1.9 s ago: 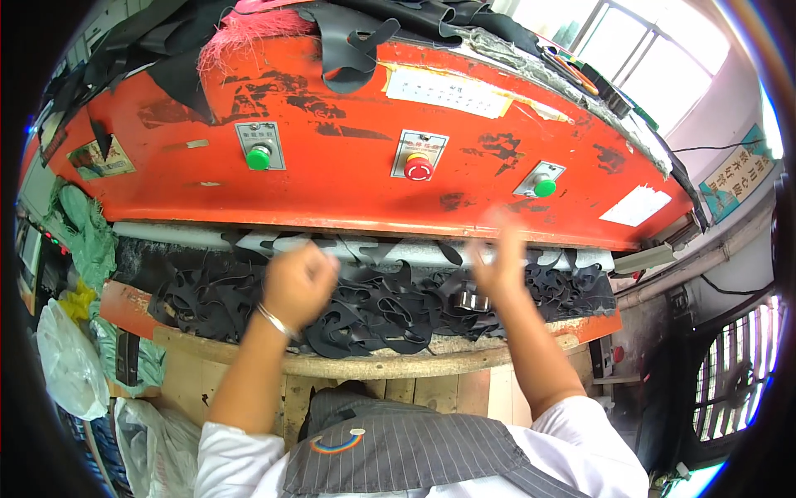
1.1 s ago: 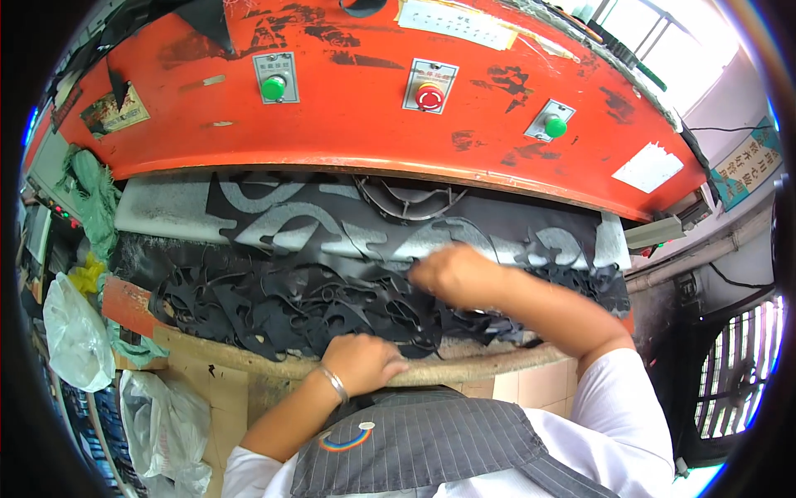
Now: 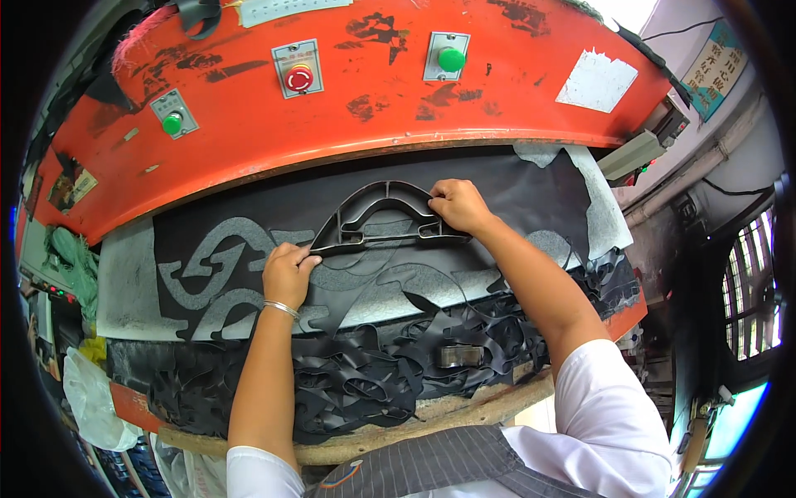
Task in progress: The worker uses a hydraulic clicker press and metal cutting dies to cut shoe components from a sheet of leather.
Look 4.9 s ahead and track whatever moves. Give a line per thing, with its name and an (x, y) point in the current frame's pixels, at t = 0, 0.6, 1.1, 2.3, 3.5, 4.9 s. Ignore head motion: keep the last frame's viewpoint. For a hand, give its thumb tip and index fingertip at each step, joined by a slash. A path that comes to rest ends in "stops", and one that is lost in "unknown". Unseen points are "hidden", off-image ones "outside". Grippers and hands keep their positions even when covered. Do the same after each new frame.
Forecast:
large arched metal cutting die: (383, 219) (390, 217) (392, 221) hidden (369, 402) hidden
curved black cut leather pieces: hidden hidden hidden hidden (374, 393) outside
left hand: (317, 261)/(310, 247) (311, 257)/(306, 251) (313, 260)/(308, 254) (412, 427)/(398, 418) (402, 424)/(376, 409) outside
right hand: (433, 200)/(432, 197) (447, 246)/(450, 204) (449, 252)/(452, 210) (428, 425)/(423, 412) (435, 411)/(416, 374) (424, 415)/(431, 363)

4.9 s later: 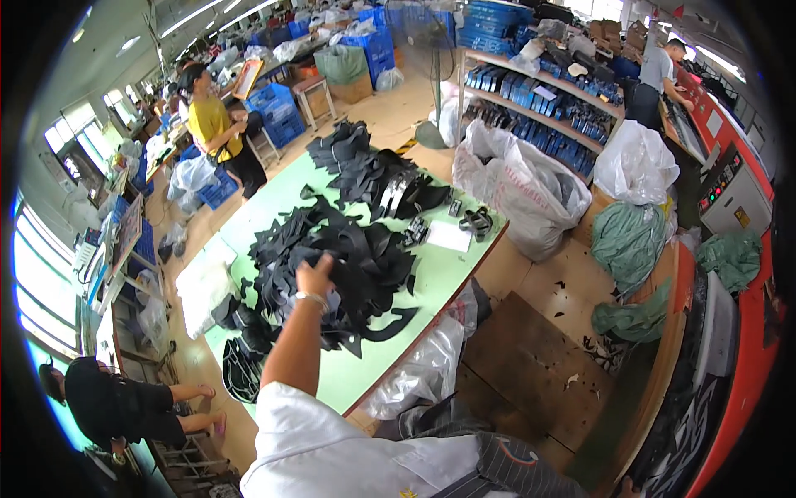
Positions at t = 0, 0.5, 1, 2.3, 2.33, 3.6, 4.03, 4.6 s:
left hand: (334, 255)/(328, 260) (410, 317)/(410, 312) (431, 322)/(435, 325) outside outside (723, 404)/(735, 391) outside unknown
right hand: (633, 478)/(638, 490) (657, 455)/(661, 450) (670, 408)/(673, 402) outside outside unknown

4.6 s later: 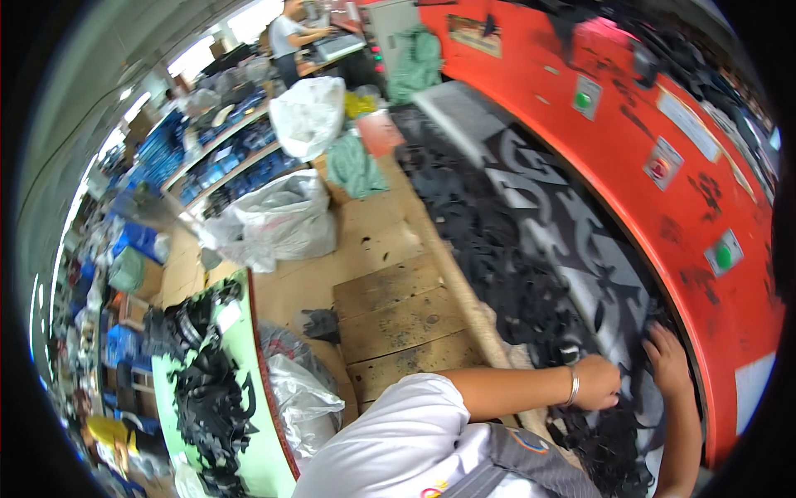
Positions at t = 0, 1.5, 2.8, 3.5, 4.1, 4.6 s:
left hand: (611, 397)/(602, 387) (637, 289)/(639, 285) (638, 289)/(639, 285) (536, 99)/(523, 76) (554, 371)/(555, 367) (580, 374)/(572, 367)
right hand: (650, 356)/(648, 344) (656, 363)/(675, 354) (656, 364)/(675, 357) (671, 249)/(687, 247) (549, 393)/(559, 384) (610, 381)/(613, 378)

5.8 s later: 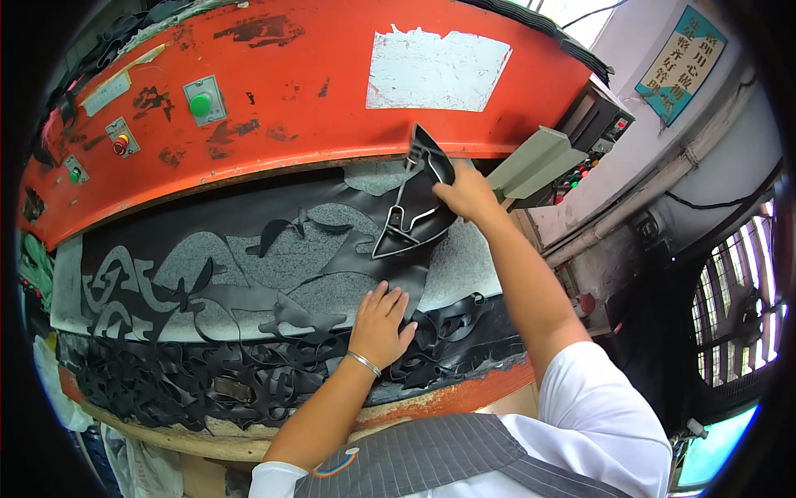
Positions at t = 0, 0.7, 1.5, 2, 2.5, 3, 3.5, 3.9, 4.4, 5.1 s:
large arched metal cutting die: (417, 199) (412, 235) (394, 352) (430, 259) (408, 226) (408, 221) (410, 220) (445, 279) (399, 378) (417, 362)
curved black cut leather pieces: hidden hidden (374, 324) (236, 385) (279, 376) (365, 300) (378, 303) (314, 330) (159, 480) outside
left hand: (413, 326)/(407, 295) (379, 304)/(376, 306) (371, 331)/(364, 320) (212, 380)/(213, 372) (275, 373)/(278, 359) (392, 320)/(391, 315) (401, 325)/(399, 318) (319, 327)/(332, 331) (143, 478)/(147, 464) outside
right hand: (439, 190)/(455, 180) (434, 230)/(448, 219) (384, 357)/(381, 342) (437, 258)/(444, 258) (429, 219)/(435, 216) (425, 210)/(430, 207) (423, 206)/(428, 203) (461, 274)/(465, 268) (397, 367)/(398, 361) (293, 375)/(279, 353)

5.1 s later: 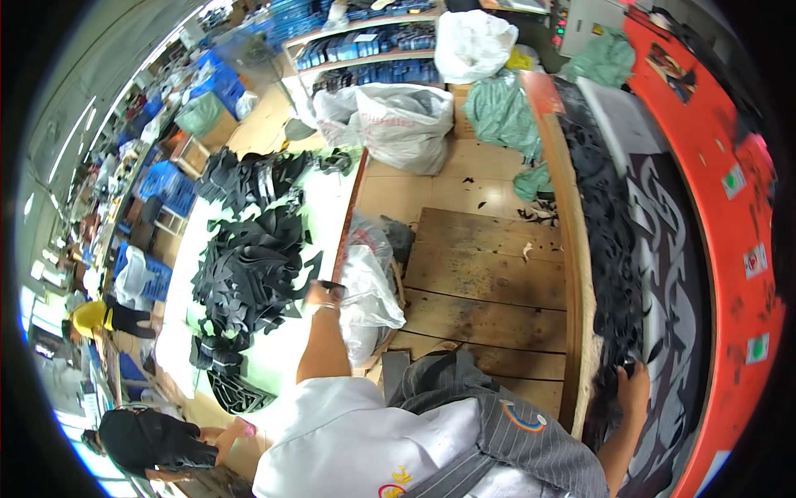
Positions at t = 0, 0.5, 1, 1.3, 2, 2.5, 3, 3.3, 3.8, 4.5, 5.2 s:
small oval metal cutting die: (623, 316) (612, 310) (678, 343) (672, 338) (680, 331) (673, 341) (667, 349) (671, 351) (656, 215) hidden hidden
left hand: (313, 278)/(322, 278) (382, 166)/(381, 166) (609, 240)/(610, 237) (608, 248)/(609, 245) (682, 165)/(678, 169) (616, 223)/(611, 221) (589, 237)/(584, 234) (581, 241)/(578, 236) (586, 239)/(580, 233) (703, 128)/(693, 126) (592, 182)/(586, 178)
right hand: (623, 371)/(638, 361) (596, 317)/(609, 312) (664, 348)/(678, 345) (656, 349)/(675, 339) (688, 335)/(706, 345) (674, 325)/(676, 339) (663, 350)/(670, 365) (667, 351)/(676, 360) (651, 217)/(665, 219) unknown

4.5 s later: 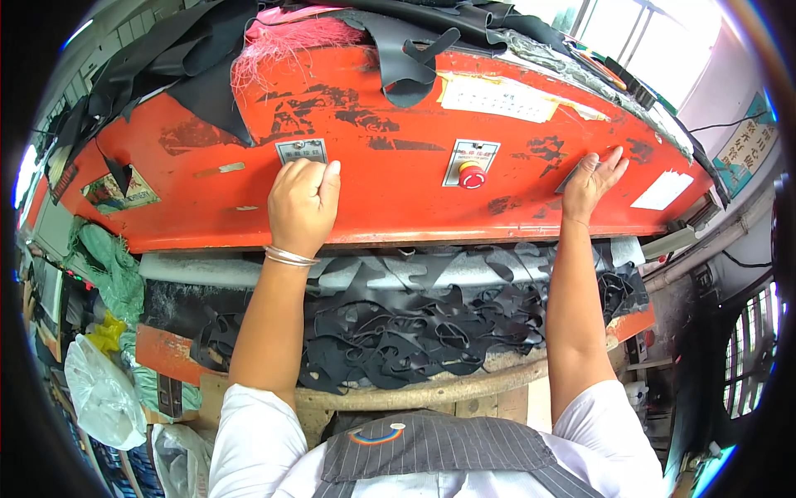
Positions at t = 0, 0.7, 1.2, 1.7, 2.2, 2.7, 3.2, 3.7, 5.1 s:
small oval metal cutting die: hidden hidden hidden (500, 227) (581, 234) (578, 238) hidden hidden (595, 215)
left hand: (331, 172)/(320, 193) (391, 404)/(382, 407) (391, 387)/(381, 386) (497, 323)/(492, 327) (520, 372)/(513, 366) (517, 334)/(515, 347) (302, 193)/(260, 185) (543, 362)/(538, 360) (603, 309)/(594, 286)
right hand: (592, 159)/(621, 156) (443, 343)/(447, 316) (396, 253)/(408, 234) (507, 240)/(506, 224) (584, 243)/(584, 228) (584, 248)/(586, 230) (570, 204)/(573, 184) (560, 375)/(557, 356) (595, 218)/(593, 224)

